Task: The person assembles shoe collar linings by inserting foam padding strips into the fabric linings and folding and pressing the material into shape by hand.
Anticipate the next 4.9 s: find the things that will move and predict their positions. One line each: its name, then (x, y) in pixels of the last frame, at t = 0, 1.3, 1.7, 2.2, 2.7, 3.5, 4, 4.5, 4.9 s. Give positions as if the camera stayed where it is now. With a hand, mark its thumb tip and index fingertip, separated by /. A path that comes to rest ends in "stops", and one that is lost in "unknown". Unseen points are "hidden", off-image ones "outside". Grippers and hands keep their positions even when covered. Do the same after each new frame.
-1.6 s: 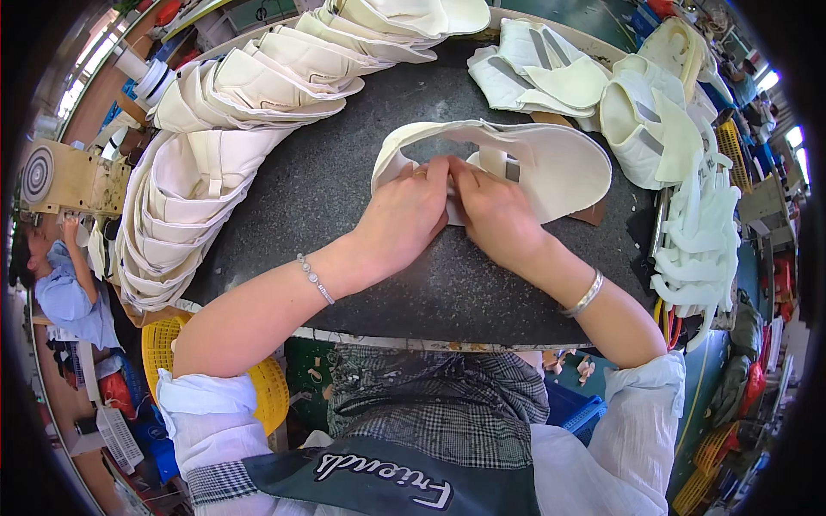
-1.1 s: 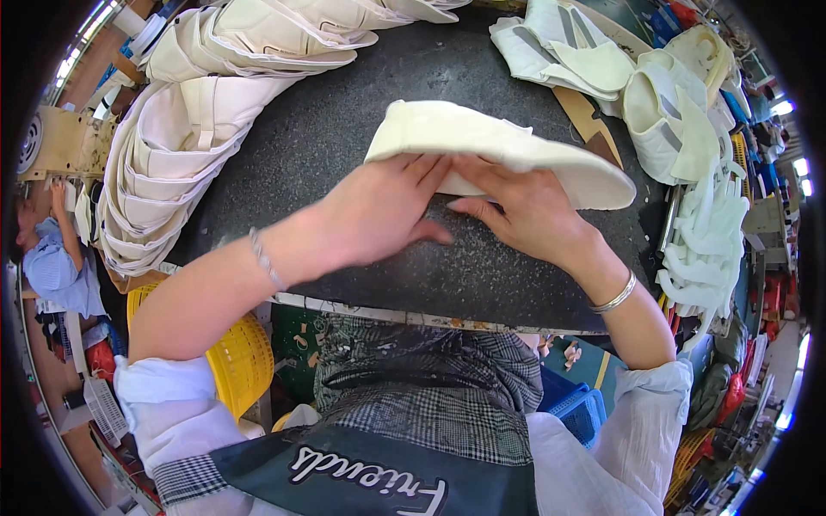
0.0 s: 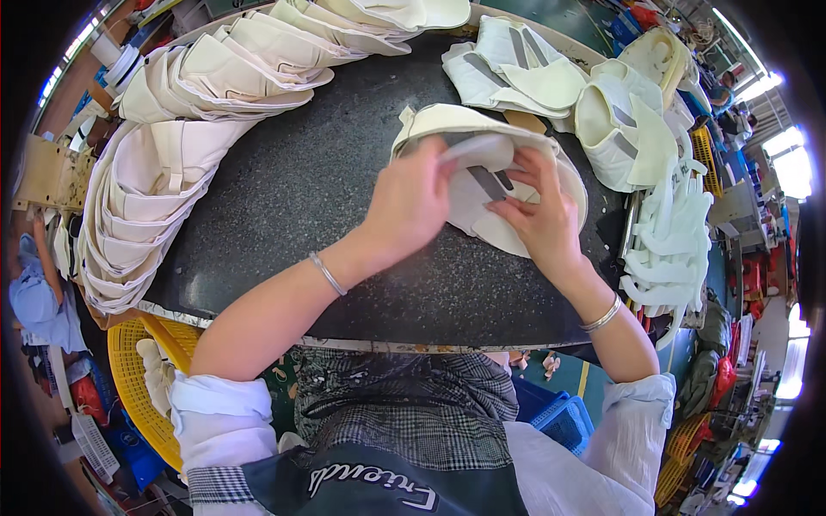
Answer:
cream shoe upper: (490, 178) (475, 173) (475, 178) (452, 179) (458, 184) (450, 130) (426, 146) (452, 146) (444, 133)
dark brown template piece: (555, 177) (555, 177) (555, 177) (555, 177) (544, 185) (547, 219) (459, 110) (509, 143) (544, 187)
left hand: (451, 180)/(447, 162) (406, 204)/(421, 145) (383, 202)/(444, 179) (434, 193)/(458, 168) (436, 208)/(459, 182) (503, 176)/(488, 121) (476, 183)/(469, 145) (484, 188)/(481, 138) (413, 169)/(415, 106)
right hand: (494, 202)/(516, 150) (452, 243)/(459, 167) (471, 306)/(461, 235) (487, 260)/(502, 221) (537, 176)/(563, 155) (588, 142)/(597, 159) (502, 48)/(516, 51) (549, 55)/(559, 77) (564, 120)/(545, 118)

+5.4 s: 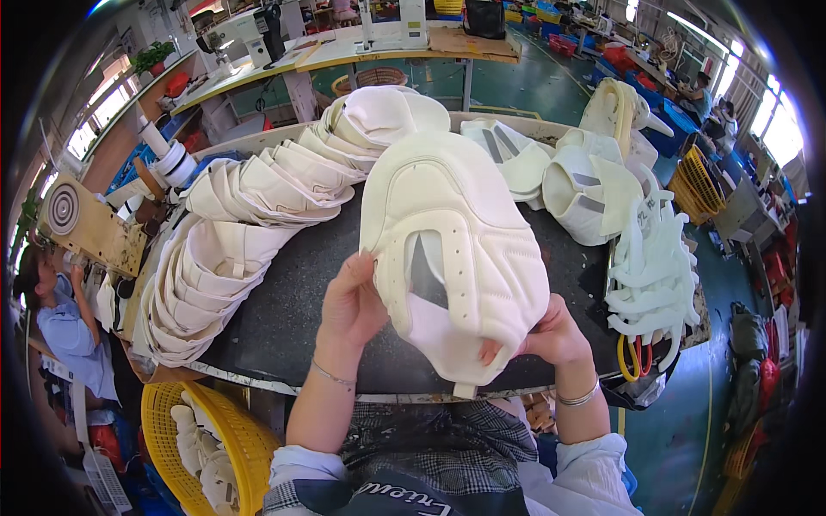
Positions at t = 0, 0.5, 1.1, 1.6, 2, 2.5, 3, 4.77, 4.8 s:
cream shoe upper: (452, 252) (464, 275) (373, 126) (395, 143) stops
cream shoe upper with grey-striped lining: (510, 152) (510, 152) (510, 152) (517, 156) (574, 123) (442, 303) (445, 307) (420, 272) (421, 272)
white foam padding strip: hidden hidden hidden hidden hidden hidden (673, 342) (451, 331) (452, 334)
left hand: (359, 255)/(396, 229) (413, 305)/(382, 256) (283, 224)/(305, 187) (359, 219)/(368, 175) (468, 216)/(469, 190) (397, 328)/(436, 289) (398, 362)/(422, 341) (408, 335)/(420, 319) (405, 339)/(417, 324)
right hand: (506, 354)/(498, 329) (425, 328)/(422, 307) (317, 128)/(341, 128) (431, 115)/(450, 112) (586, 85)/(574, 86) (505, 337)/(489, 321) (690, 285)/(694, 285) (459, 335)/(455, 313) (459, 338)/(457, 317)

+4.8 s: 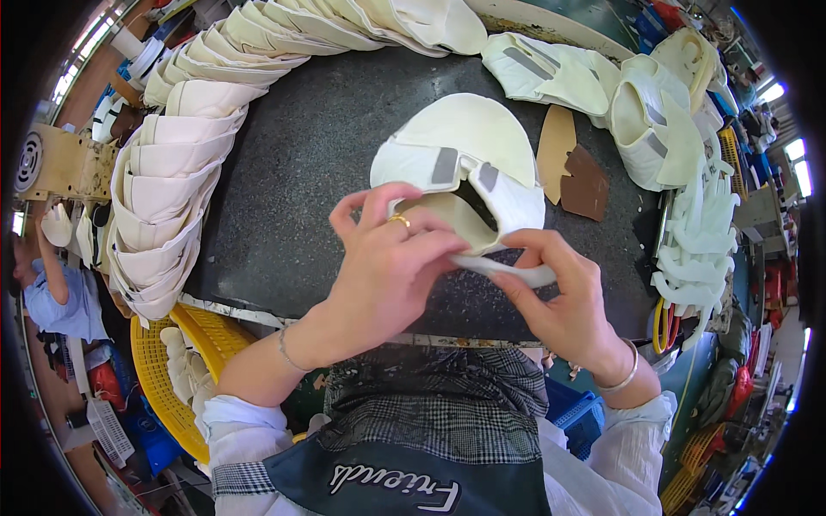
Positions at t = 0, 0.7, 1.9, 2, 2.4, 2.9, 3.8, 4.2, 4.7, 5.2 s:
cream shoe upper with grey-striped lining: (458, 174) (462, 194) (465, 176) (472, 174) (525, 319) (510, 277) (587, 230) (589, 223) (534, 227) (541, 215)
white foam padding strip: (501, 268) (442, 273) (491, 238) (491, 244) (545, 224) (516, 190) hidden hidden hidden hidden
left hand: (435, 266)/(457, 249) (374, 260)/(415, 236) (479, 222)/(484, 208) (488, 213)/(496, 197) (472, 244)/(486, 214) (439, 249)/(469, 208) (461, 135)/(465, 51) (514, 221)/(567, 176) (512, 132)/(532, 158) (527, 132)/(526, 134)
right hand: (507, 273)/(511, 246) (512, 247)/(496, 223) (514, 267)/(519, 254) (516, 267)/(521, 254) (546, 206)/(552, 163) (557, 285)/(579, 190) (652, 268)/(646, 237) (520, 293)/(583, 189) (619, 235)/(559, 187) (570, 303)/(536, 220)

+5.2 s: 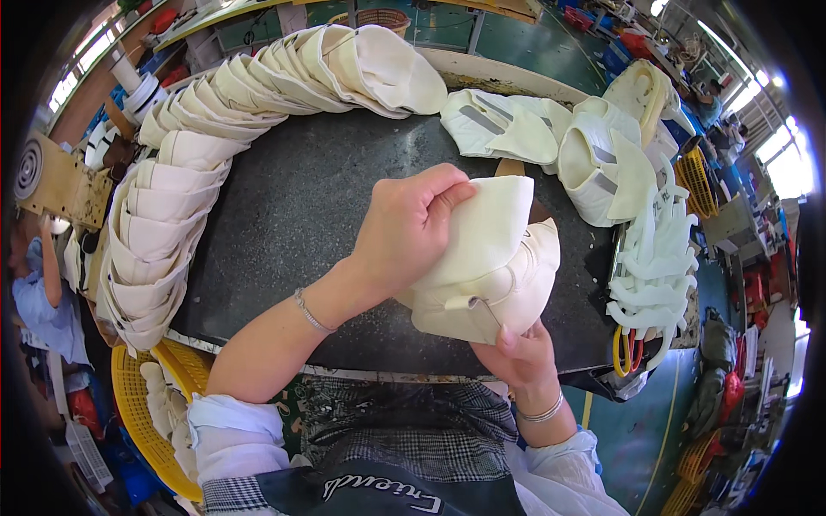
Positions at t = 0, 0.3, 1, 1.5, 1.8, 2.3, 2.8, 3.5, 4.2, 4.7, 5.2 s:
cream shoe upper with grey-striped lining: (488, 261) (486, 285) (474, 295) (507, 264) (497, 272) (488, 251) (495, 240) (502, 256) (502, 247) (524, 234) (534, 241)
left hand: (465, 191)/(465, 191) (486, 209)/(488, 210) (456, 230)/(461, 207) (477, 310)/(472, 263) (466, 301)/(461, 273) (438, 292)/(445, 280) (455, 327)/(483, 263) (457, 265)/(483, 240) (475, 298)/(488, 269) (475, 287)/(474, 250) (488, 302)/(508, 281)
right hand: (510, 336)/(480, 266) (510, 348)/(475, 284) (495, 342)/(478, 272) (488, 312)/(488, 258) (489, 299)/(490, 251) (584, 241)/(521, 222) (563, 261)/(516, 221) (537, 305)/(514, 234) (544, 307)/(530, 225) (576, 244)/(559, 208) (571, 248)/(560, 207)

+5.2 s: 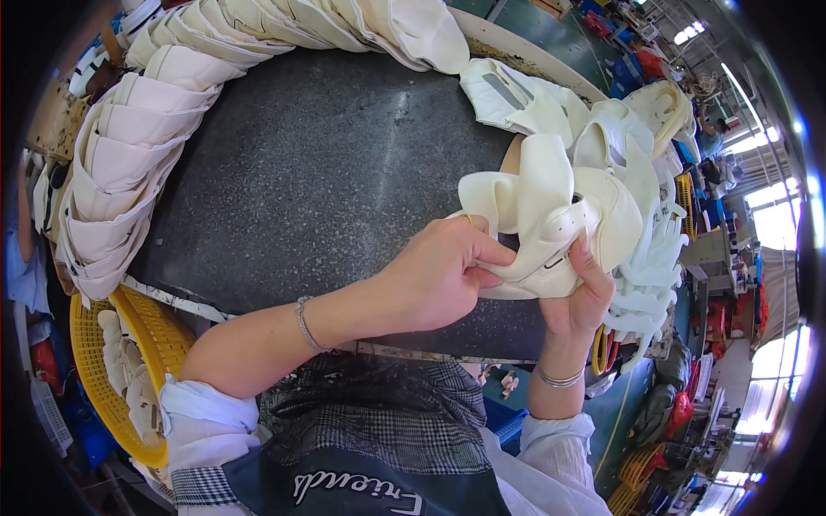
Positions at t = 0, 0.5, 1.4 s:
cream shoe upper with grey-striped lining: (549, 226) (559, 230) (567, 216)
left hand: (493, 282)/(516, 262) (501, 283)/(508, 259) (515, 253)/(522, 241)
right hand: (584, 241)/(577, 198) (570, 251)/(583, 209) (555, 251)/(581, 205)

